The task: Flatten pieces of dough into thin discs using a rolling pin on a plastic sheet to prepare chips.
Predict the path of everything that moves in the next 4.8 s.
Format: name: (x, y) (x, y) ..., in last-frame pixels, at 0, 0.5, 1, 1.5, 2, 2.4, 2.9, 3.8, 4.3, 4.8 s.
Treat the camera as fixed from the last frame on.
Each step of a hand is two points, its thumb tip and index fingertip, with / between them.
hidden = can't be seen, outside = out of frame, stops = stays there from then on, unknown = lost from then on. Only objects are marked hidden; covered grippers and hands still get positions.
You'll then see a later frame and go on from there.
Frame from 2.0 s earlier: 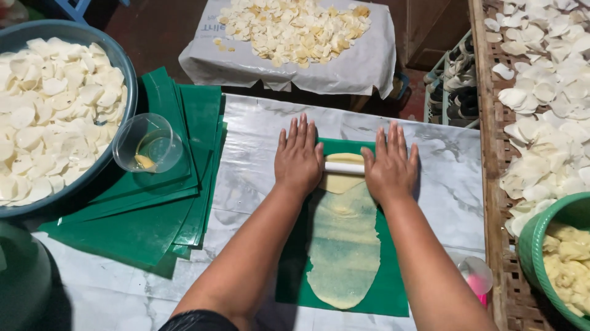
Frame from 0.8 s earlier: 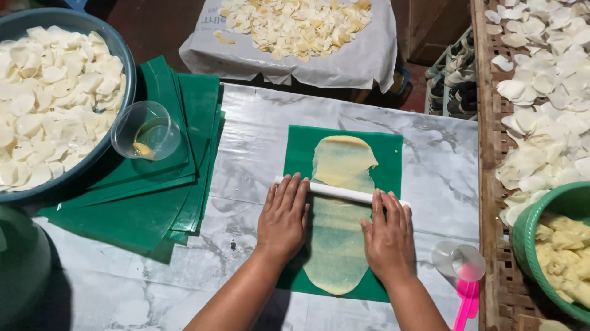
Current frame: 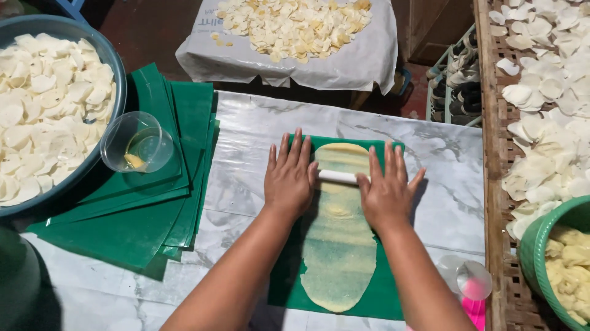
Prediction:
white rolling pin: (339, 177) (343, 146) (340, 158) (351, 140) (346, 168) (341, 178) (338, 192) (331, 214) (338, 218) (339, 242)
left hand: (317, 163)/(308, 137) (313, 109)/(301, 87) (316, 136)/(304, 110) (319, 104)/(304, 81) (303, 124)/(294, 98) (310, 155)/(302, 129) (311, 151)/(298, 126) (305, 199)/(300, 171) (310, 189)/(302, 160) (305, 228)/(295, 197)
right hand: (358, 175)/(373, 149) (361, 121)/(375, 98) (360, 153)/(379, 126) (377, 116)/(385, 134) (386, 143)/(395, 148) (367, 166)/(379, 143) (361, 160)/(376, 138) (354, 213)/(367, 187) (363, 197)/(376, 171) (369, 232)/(384, 206)

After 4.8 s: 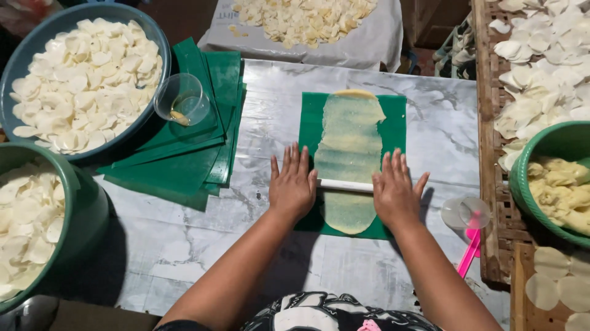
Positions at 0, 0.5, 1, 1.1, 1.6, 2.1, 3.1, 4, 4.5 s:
white rolling pin: (347, 186) (343, 200) (348, 202) (347, 209) (344, 242) (353, 208) (352, 209) (357, 211) (360, 218)
small piece of yellow dough: hidden hidden hidden hidden hidden hidden outside (491, 170) (309, 166)
left hand: (316, 172)/(306, 148) (315, 186)/(307, 161) (320, 170)/(308, 145) (319, 182)/(310, 156) (296, 247)/(309, 222) (328, 206)/(320, 179) (316, 205)/(315, 183) (315, 202)/(315, 183) (313, 206)/(318, 188)
right hand: (373, 175)/(386, 154) (371, 190)/(383, 165) (371, 176)/(384, 152) (371, 188)/(381, 164) (380, 253)/(377, 228) (375, 214)/(389, 185) (587, 194)/outside (488, 168)/(487, 154) (323, 173)/(319, 164)

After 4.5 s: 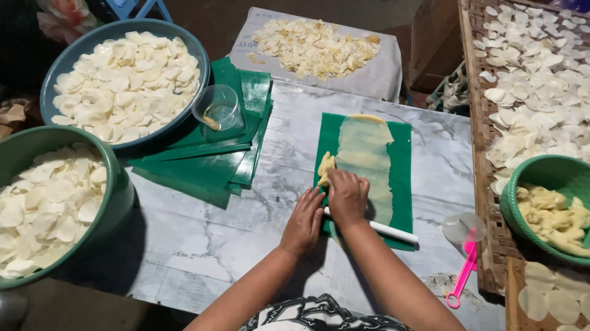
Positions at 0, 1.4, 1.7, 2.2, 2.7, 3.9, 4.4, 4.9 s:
white rolling pin: (365, 223) (351, 190) (337, 171) (331, 177) (330, 181) (332, 190) (331, 184) (333, 172)
left hand: (322, 210)/(326, 194) (334, 132)/(335, 122) (311, 148)/(310, 137) (305, 155)/(300, 137) (305, 158)/(298, 136) (296, 168)/(293, 144) (303, 164)/(299, 142) (307, 142)/(296, 123)
right hand: (330, 180)/(327, 172) (383, 212)/(381, 202) (345, 179)/(352, 171) (345, 171)/(356, 170) (345, 172)/(358, 184) (343, 182)/(351, 188) (337, 179)/(354, 161) (338, 150)/(353, 134)

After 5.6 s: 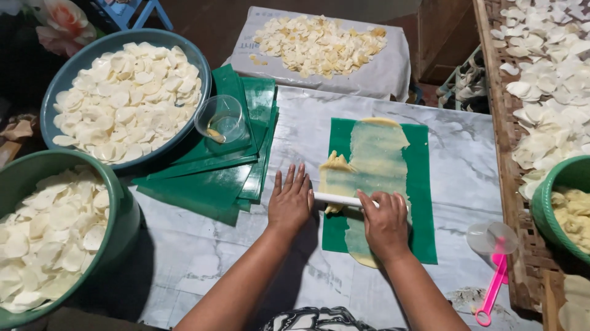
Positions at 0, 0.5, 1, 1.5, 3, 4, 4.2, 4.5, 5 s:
white rolling pin: (350, 201) (346, 194) (345, 211) (344, 198) (342, 213) (342, 210) (342, 218) (342, 209) (341, 210)
left hand: (313, 192)/(308, 175) (314, 167)/(306, 147) (310, 200)/(303, 177) (312, 182)/(305, 160) (309, 210)/(308, 194) (311, 212)/(312, 193) (311, 215)/(313, 203) (315, 198)/(309, 178) (318, 203)/(311, 180)
right hand: (363, 211)/(359, 193) (352, 179)/(364, 159) (351, 217)/(366, 193) (351, 193)/(360, 170) (360, 223)/(355, 206) (357, 220)/(355, 202) (357, 229)/(354, 210) (349, 206)/(350, 186) (348, 209)/(359, 182)

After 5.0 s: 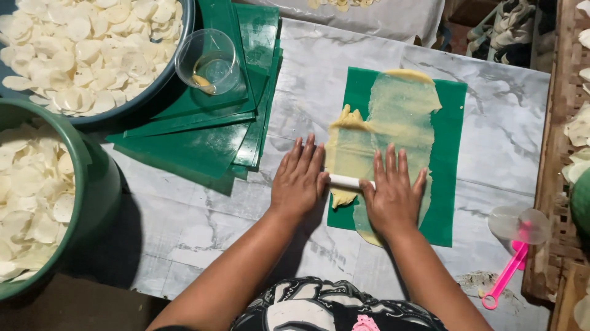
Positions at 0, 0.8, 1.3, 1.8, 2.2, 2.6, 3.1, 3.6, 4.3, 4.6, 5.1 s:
white rolling pin: (352, 183) (354, 192) (357, 211) (354, 192) (355, 178) (355, 187) (360, 185) (352, 224) (363, 154) (362, 147) (359, 140)
left hand: (327, 173)/(321, 146) (313, 192)/(325, 182) (318, 213)/(326, 196) (331, 177)/(327, 149) (329, 157)/(324, 130) (321, 169)/(319, 142) (329, 148)/(320, 119) (309, 220)/(317, 211) (337, 116)/(326, 91) (337, 98)/(321, 77) (334, 99)/(320, 74)
right hand: (361, 182)/(377, 152) (373, 201)/(366, 190) (371, 220)/(374, 197) (364, 180)/(384, 152) (366, 162)/(390, 136) (368, 170)/(390, 146) (381, 153)/(398, 129) (379, 237)/(378, 219) (378, 129)/(396, 101) (376, 111)/(396, 84) (368, 154)/(368, 135)

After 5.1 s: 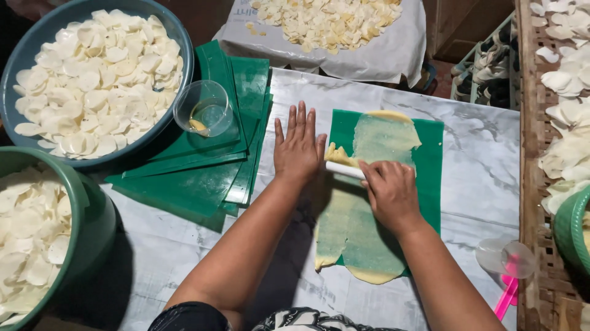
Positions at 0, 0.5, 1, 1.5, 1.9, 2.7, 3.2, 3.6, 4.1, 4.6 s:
white rolling pin: (352, 172) (357, 162) (352, 151) (349, 174) (341, 174) (347, 148) (351, 147) (350, 143) (352, 135) (351, 155)
small piece of yellow dough: (335, 207) (335, 207) (335, 207) (335, 207) (335, 202) (335, 195) stops
left hand: (326, 135)/(312, 111) (326, 129)/(312, 107) (327, 98)/(314, 77) (323, 153)/(314, 131) (337, 149)/(341, 140) (322, 128)/(313, 109) (320, 129)/(315, 107) (324, 128)/(314, 107) (324, 106)/(313, 86) (320, 149)/(310, 124)
right hand: (361, 185)/(360, 167) (365, 170)/(362, 156) (362, 124)/(376, 102) (357, 185)/(368, 157) (361, 192)/(357, 175) (357, 148)/(368, 125) (367, 160)/(371, 136) (364, 151)/(373, 128) (362, 119)/(379, 100) (363, 170)/(384, 143)

